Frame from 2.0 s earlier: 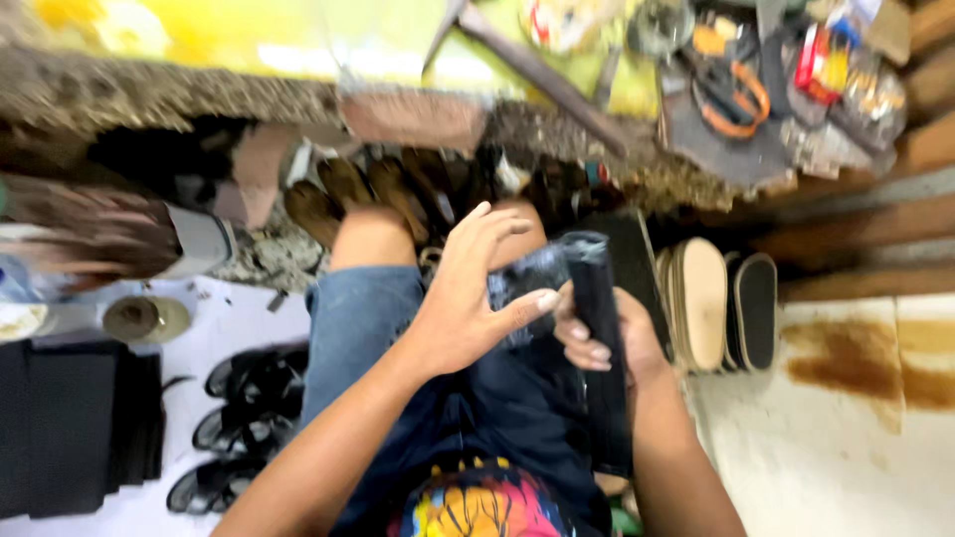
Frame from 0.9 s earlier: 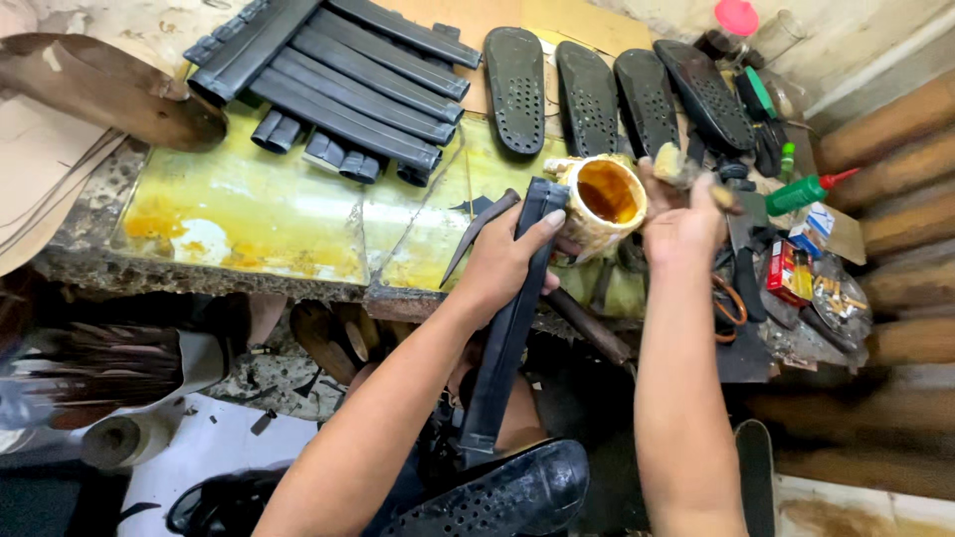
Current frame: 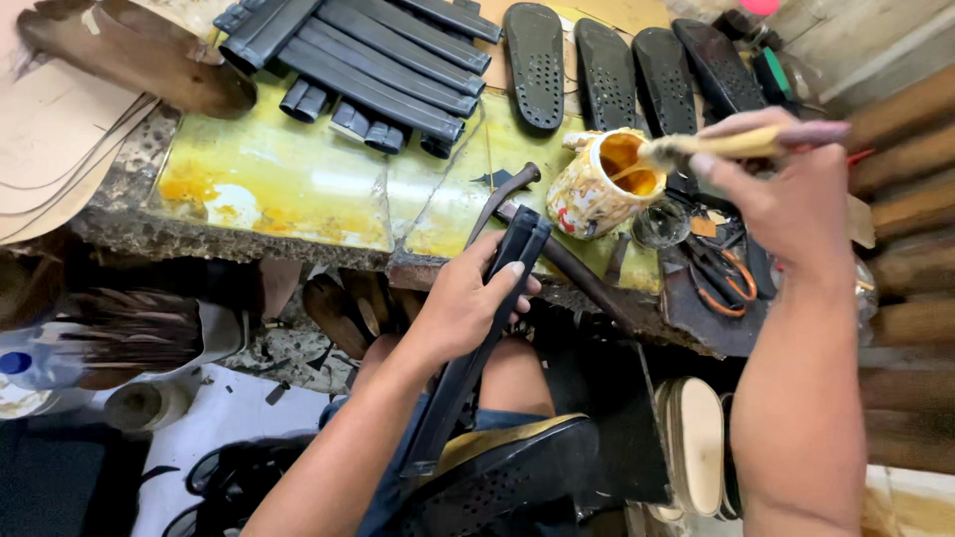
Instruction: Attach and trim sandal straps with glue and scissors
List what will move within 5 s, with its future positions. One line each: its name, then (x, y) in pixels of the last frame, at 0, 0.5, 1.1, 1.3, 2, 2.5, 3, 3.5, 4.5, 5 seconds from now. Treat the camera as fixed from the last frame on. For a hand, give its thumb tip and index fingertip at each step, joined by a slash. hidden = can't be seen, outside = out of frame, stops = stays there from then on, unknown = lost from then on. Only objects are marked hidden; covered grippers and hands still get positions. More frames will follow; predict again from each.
wooden shoe last with black perforated sole: (500, 470) (500, 470) (500, 470) (500, 470) (500, 470) (493, 442) (484, 415) (490, 434) (487, 434) (451, 440)
black leather strap: (470, 343) (475, 330) (467, 331) (460, 347) (615, 348) (633, 513) outside outside outside (516, 469)
wooden glue brush with red handle tip: (739, 143) (644, 278) (590, 276) (680, 264) (623, 210) hidden hidden hidden hidden hidden
left hand: (516, 264)/(531, 243) (526, 276)/(533, 246) (509, 275)/(518, 244) (506, 276)/(521, 251) (587, 309)/(570, 226) (498, 445)/(513, 443) (489, 481)/(504, 408) (518, 494)/(521, 427) (495, 470)/(566, 443) (465, 471)/(452, 378)
right hand: (699, 159)/(709, 138) (604, 278)/(615, 254) (565, 268)/(567, 257) (636, 264)/(643, 246) (599, 333)/(599, 307) (654, 476)/(610, 459) (570, 502)/(598, 483) outside (561, 499)/(553, 505) (504, 432)/(498, 390)

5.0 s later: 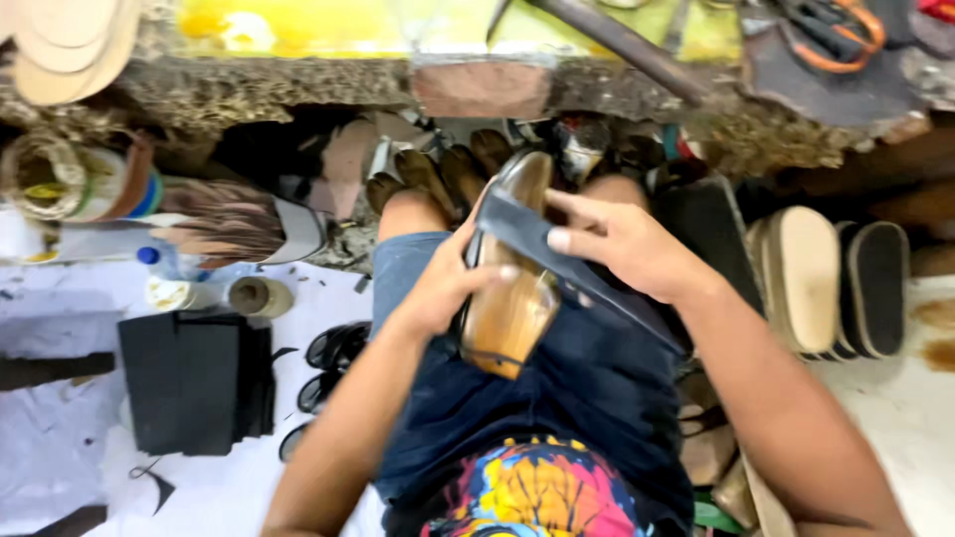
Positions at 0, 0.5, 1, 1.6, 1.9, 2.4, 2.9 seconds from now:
wooden shoe last with black perforated sole: (510, 268) (415, 329) (424, 299) (358, 326) (338, 353) (406, 313) (488, 285)
black leather strap: (575, 273) (429, 311) (420, 290) (401, 328) (414, 364) (431, 332) (524, 296)
left hand: (522, 278)/(500, 197) (413, 355)/(391, 323) (427, 337)/(399, 291) (305, 293)/(305, 289) (314, 329)/(289, 270) (322, 311)/(291, 261) (476, 299)/(449, 241)
right hand: (557, 236)/(548, 199) (493, 316)/(501, 326) (455, 296)/(469, 301) (442, 313)/(459, 308) (467, 341)/(483, 340) (476, 286)/(487, 275) (553, 275)/(559, 259)

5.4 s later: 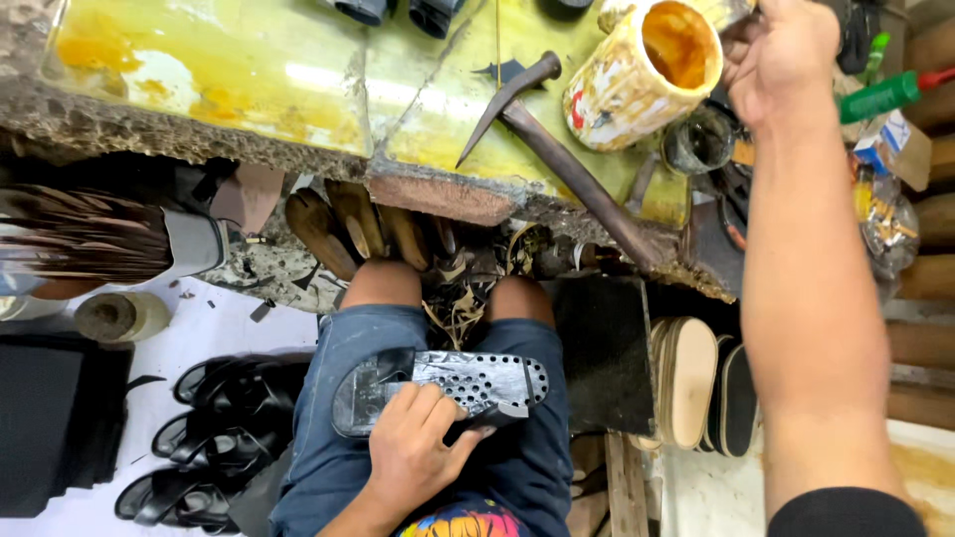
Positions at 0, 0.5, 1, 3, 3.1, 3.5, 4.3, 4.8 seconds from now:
black leather strap: (485, 422) (482, 416) (479, 420) (486, 434) (487, 432) (492, 430) (497, 378) (489, 389)
wooden glue brush with red handle tip: (746, 15) (839, 6) (741, 49) (784, 70) (754, 68) (670, 62) hidden hidden
orange-handled scissors: (733, 212) (733, 212) (733, 212) (733, 212) (733, 212) (733, 212) (773, 306) (589, 380)
left hand: (485, 417)/(451, 425) (485, 411)/(446, 422) (482, 415)/(446, 424) (489, 427)/(451, 435) (487, 428)/(447, 438) (490, 427)/(449, 437) (491, 397)/(454, 385) (485, 405)/(447, 391)
right hand: outside/(759, 6) (844, 30)/(869, 8) (766, 122)/(786, 75) (814, 55)/(854, 124) unknown

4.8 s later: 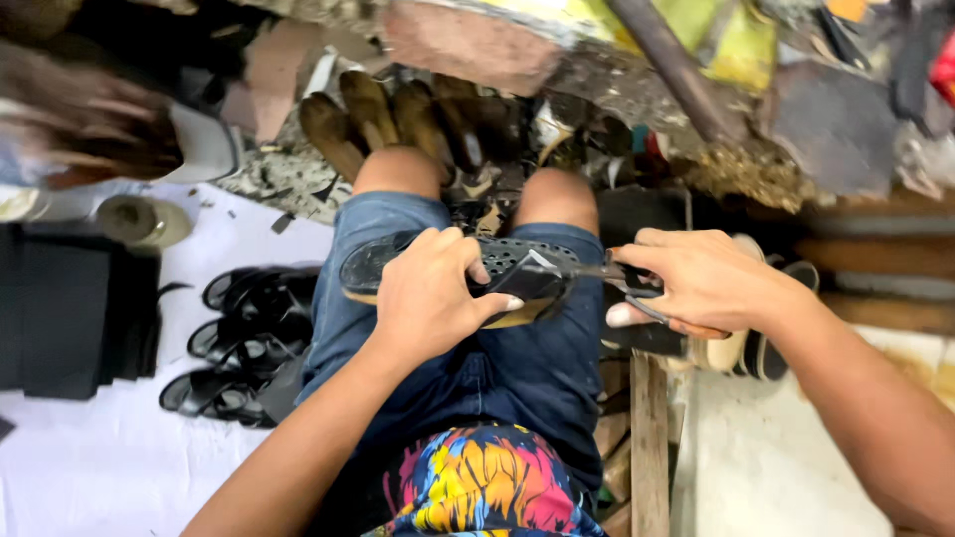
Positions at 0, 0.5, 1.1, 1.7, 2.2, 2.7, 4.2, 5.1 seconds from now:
wooden shoe last with black perforated sole: (463, 277) (461, 279) (470, 284) (476, 282) (473, 285) (471, 287) (471, 323) (501, 282)
black leather strap: (519, 286) (515, 286) (511, 321) (508, 326) (525, 307) (529, 312) (413, 302) (419, 257)
orange-handled scissors: (630, 280) (651, 265) (852, 106) stops
left hand: (514, 303)/(474, 286) (508, 310)/(468, 287) (515, 323)/(470, 324) (499, 313)/(474, 319) (514, 316)/(474, 315) (515, 320)/(472, 325) (429, 319)/(417, 281) (431, 286)/(429, 241)
right hand: (615, 324)/(617, 267) (650, 281)/(679, 274) (750, 222)/(735, 202) (561, 343)/(556, 337) (557, 289)/(561, 288) (554, 297)/(574, 277) (504, 355)/(552, 262) (533, 286)/(548, 232)

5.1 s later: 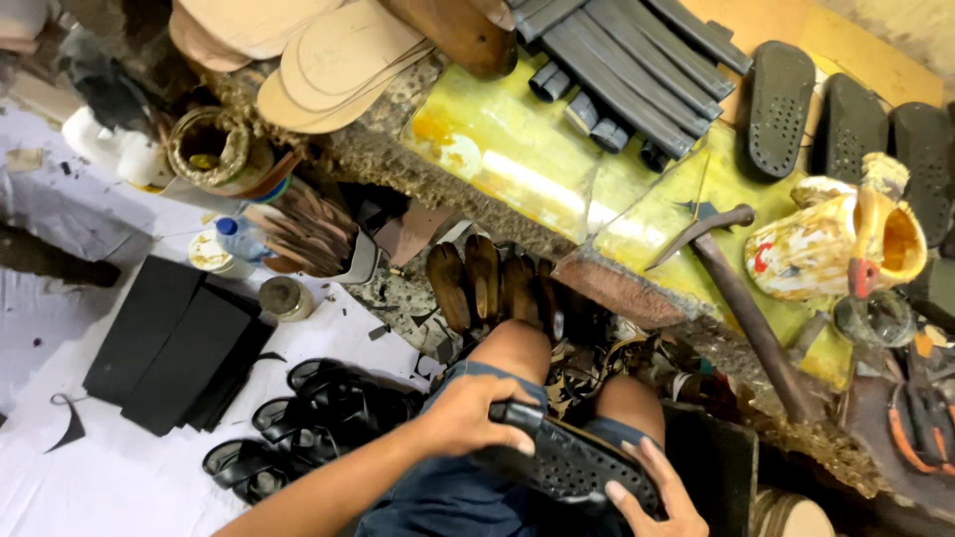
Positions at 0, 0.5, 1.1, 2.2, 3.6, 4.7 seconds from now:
wooden shoe last with black perforated sole: (575, 462) (546, 449) (542, 466) stops
black leather strap: (549, 12) (549, 12) (634, 10) (661, 315) (539, 181) (668, 249)
wooden glue brush with red handle tip: (871, 224) (871, 224) (871, 224) (873, 267) (865, 391) (883, 222)
left hand: (531, 450)/(533, 408) (509, 455)/(533, 413) (434, 252)/(510, 234) (705, 275)/(729, 217) (673, 268)/(670, 242) (677, 360)/(670, 349)
right hand: (611, 480)/(632, 433) (587, 52)/outside (559, 138)/(575, 103) (813, 257)/(833, 231) (812, 342)/(828, 324) (920, 238)/(909, 208)

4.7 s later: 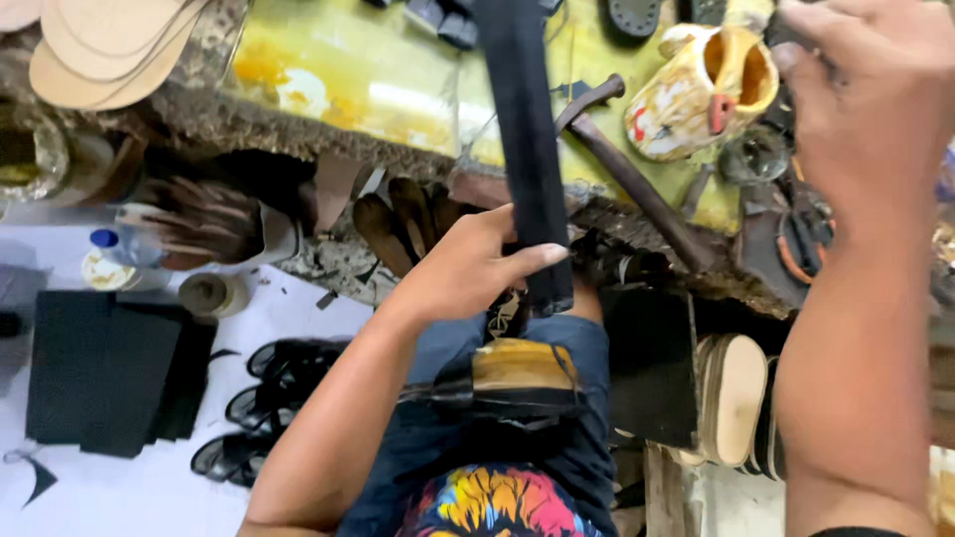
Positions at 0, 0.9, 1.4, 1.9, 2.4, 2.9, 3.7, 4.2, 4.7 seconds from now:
wooden shoe last with black perforated sole: (500, 380) (499, 333) (485, 355) (510, 384) (512, 381) (518, 362) (492, 297) (503, 364) (494, 360)
black leather strap: hidden (450, 310) (449, 340) (464, 376) (461, 376) (465, 365) (507, 286) (507, 345) (480, 389)
black leather strap: (527, 142) (608, 312) (582, 399) (554, 510) (531, 523) (532, 511) (475, 318) (491, 379) (505, 370)
left hand: (561, 251)/(560, 241) (452, 314)/(429, 300) (457, 406)/(447, 355) (469, 450)/(468, 401) (461, 437)/(488, 429) (473, 433)/(491, 415) (430, 307)/(434, 283) (442, 369)/(425, 368) (440, 347)/(435, 364)
right hand: (767, 67)/(755, 38) (570, 330)/(593, 292) (602, 406)/(582, 406) (565, 497)/(574, 504) (538, 501)/(548, 512) (532, 482)/(537, 486) (501, 359)/(509, 370) (534, 411)/(537, 417) (531, 398)/(537, 407)

